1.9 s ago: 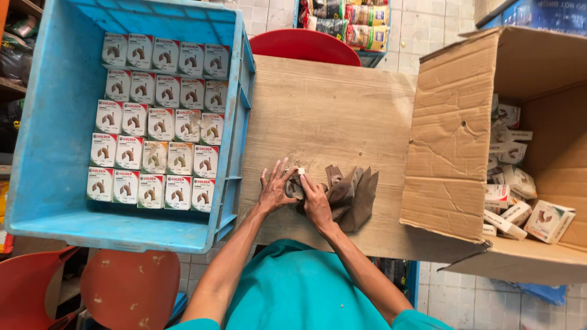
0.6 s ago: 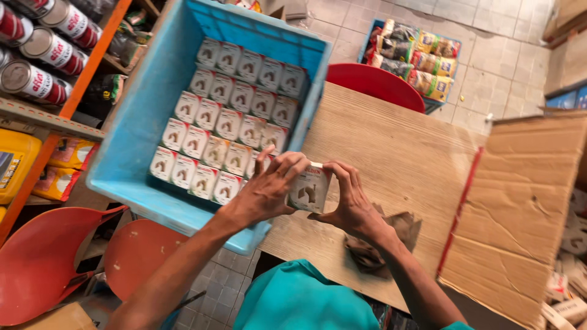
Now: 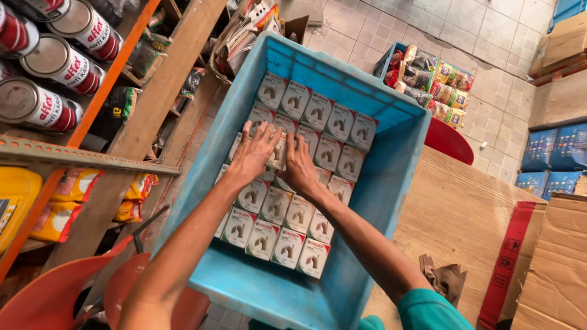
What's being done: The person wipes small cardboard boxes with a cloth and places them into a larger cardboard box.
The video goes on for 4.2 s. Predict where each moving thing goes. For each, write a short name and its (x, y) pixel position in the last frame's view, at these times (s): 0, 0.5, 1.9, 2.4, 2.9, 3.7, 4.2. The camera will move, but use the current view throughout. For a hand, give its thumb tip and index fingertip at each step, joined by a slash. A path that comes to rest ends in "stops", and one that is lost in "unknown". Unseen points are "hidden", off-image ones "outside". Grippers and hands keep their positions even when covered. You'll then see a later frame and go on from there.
small white printed box: (276, 151) (261, 128) stops
small white printed box: hidden hidden hidden hidden hidden (540, 250) (580, 264)
left hand: (261, 162)/(279, 130) (256, 145)/(260, 127) (399, 205)/(419, 185) (519, 322)/(551, 309) outside (538, 240)/(544, 239) (559, 250)/(571, 245)
right hand: (278, 173)/(289, 132) (268, 156)/(270, 127) (423, 233)/(442, 212) outside/(549, 318) outside (532, 256)/(556, 257) outside

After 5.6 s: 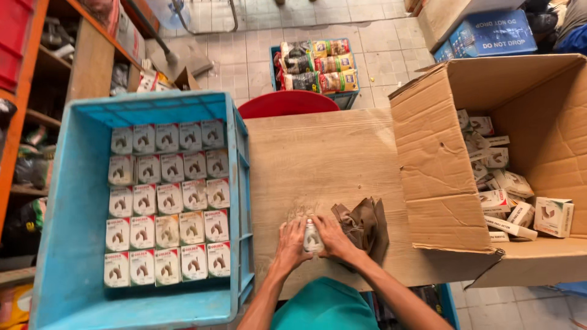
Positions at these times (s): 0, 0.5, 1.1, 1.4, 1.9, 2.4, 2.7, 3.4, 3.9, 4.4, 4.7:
small white printed box: (312, 237) (299, 239) (299, 237) (295, 240) (289, 240) (290, 232) (290, 232) (291, 232) (296, 240) (298, 237) (303, 236)
brown cloth: (363, 229) (363, 229) (353, 236) (331, 230) (322, 233) (323, 234) (322, 237) (322, 237) (326, 238) (350, 235) (351, 234)
left hand: (309, 256)/(306, 218) (296, 256)/(292, 221) (297, 257)/(289, 223) (296, 257)/(290, 225) (293, 257)/(285, 228) (295, 256)/(285, 223) (294, 255)/(284, 224) (293, 254)/(286, 223) (297, 256)/(286, 224) (301, 258)/(287, 221) (305, 256)/(302, 219)
right hand: (320, 257)/(310, 217) (307, 256)/(304, 225) (361, 219)/(367, 221) (313, 230)/(313, 225) (295, 243)/(291, 232) (308, 251)/(299, 243) (306, 253)/(295, 247) (303, 254)/(292, 246) (308, 241)/(298, 231) (351, 229)/(346, 225) (337, 231)/(339, 218)

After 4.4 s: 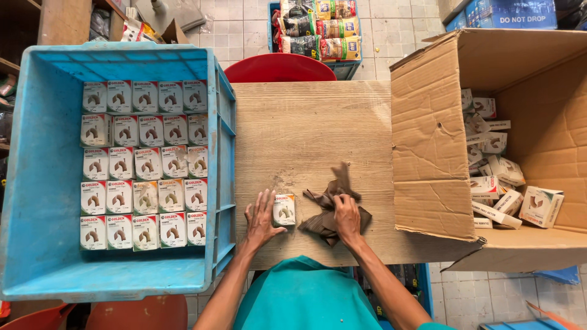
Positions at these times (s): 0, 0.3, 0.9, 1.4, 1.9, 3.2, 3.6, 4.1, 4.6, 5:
small white printed box: (284, 210) (290, 209) (297, 203) (291, 206) (290, 199) (292, 204) (292, 205) (290, 208) (291, 204) (296, 206)
left hand: (286, 230)/(274, 193) (290, 228)/(290, 192) (297, 223)/(291, 187) (295, 222)/(287, 189) (294, 222)/(286, 190) (289, 226)/(279, 189) (286, 225)/(282, 192) (286, 226)/(282, 193) (286, 224)/(281, 193) (296, 228)/(292, 187)
right hand: (339, 204)/(334, 200) (325, 206)/(328, 193) (321, 198)/(331, 186) (295, 202)/(294, 192) (304, 220)/(292, 206) (323, 209)/(321, 194) (304, 213)/(296, 203) (300, 205)/(296, 194) (292, 217)/(283, 208) (341, 202)/(339, 191)

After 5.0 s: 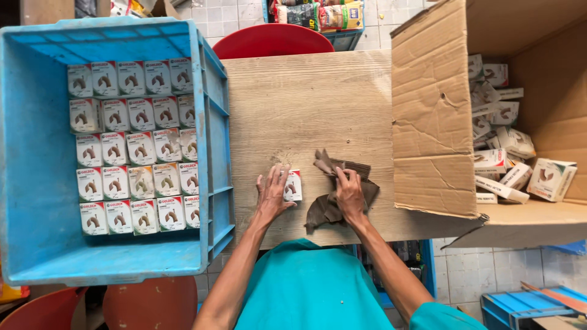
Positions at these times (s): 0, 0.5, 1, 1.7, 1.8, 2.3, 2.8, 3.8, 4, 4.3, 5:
small white printed box: (292, 185) (297, 188) (295, 185) (304, 183) (293, 181) (145, 155) (115, 120) (99, 114) stops
left hand: (294, 207)/(288, 167) (301, 204)/(294, 171) (300, 206)/(293, 169) (300, 207)/(299, 162) (289, 205)/(286, 160) (155, 177)/(128, 133) (127, 148)/(113, 116) (149, 158)/(136, 131) (218, 169)/(217, 142) (370, 176)/(388, 150) (449, 145)/(457, 139)
right hand: (339, 180)/(337, 169) (306, 183)/(300, 172) (310, 193)/(301, 183) (313, 184)/(310, 158) (302, 190)/(301, 152) (167, 173)/(136, 129) (142, 147)/(119, 117) (164, 151)/(161, 121) (273, 168)/(281, 141) (405, 185)/(416, 159) (485, 163)/(493, 142)

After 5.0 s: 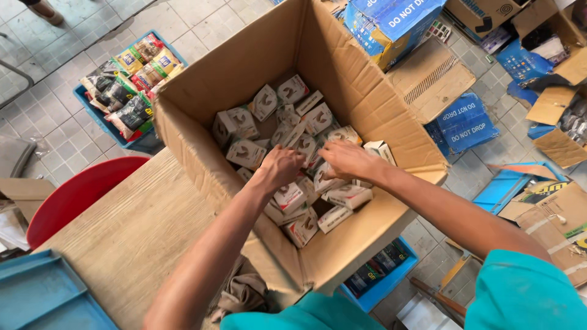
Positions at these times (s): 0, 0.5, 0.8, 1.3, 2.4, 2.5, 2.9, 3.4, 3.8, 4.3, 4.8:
small white printed box: hidden (303, 156) (307, 150) (299, 139) (161, 300) (173, 293) (185, 296) (184, 306) stops
brown cloth: (240, 292) (240, 292) (240, 292) (240, 292) (240, 292) (240, 292) (240, 292) (235, 288) (213, 309) (216, 306) (207, 312)
left hand: (296, 174)/(299, 165) (290, 177)/(307, 136) (291, 174)/(305, 134) (279, 171)/(289, 117) (142, 305)/(140, 285) (158, 307)/(149, 280) (181, 327)/(159, 300) (192, 329)/(160, 303) stops
right hand: (326, 178)/(321, 154) (308, 176)/(314, 147) (312, 171)/(314, 137) (305, 165)/(309, 113) (173, 310)/(178, 283) (182, 304)/(190, 281) (197, 303)/(203, 284) (232, 290)/(231, 284) (175, 310)/(167, 305) (188, 325)/(176, 326) (190, 315)/(173, 316)

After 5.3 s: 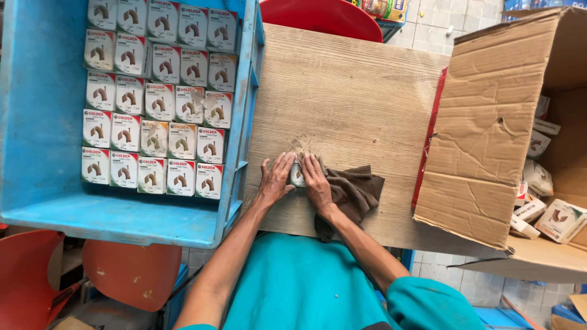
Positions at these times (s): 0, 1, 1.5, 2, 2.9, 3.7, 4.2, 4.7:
small white printed box: (298, 172) (301, 170) (309, 172) (304, 173) (300, 172) (315, 173) (294, 177) (295, 176)
left hand: (291, 190)/(294, 156) (290, 188)/(294, 156) (303, 192)/(312, 155) (298, 192)/(304, 155) (298, 191)/(300, 154) (310, 193)/(312, 154) (288, 195)/(284, 159) (289, 194)/(290, 157)
right hand: (308, 172)/(301, 160) (313, 192)/(300, 182) (328, 181)/(343, 162) (317, 173)/(318, 159) (310, 177)/(305, 161) (346, 185)/(343, 174) (301, 181)/(305, 164) (313, 174)/(312, 163)

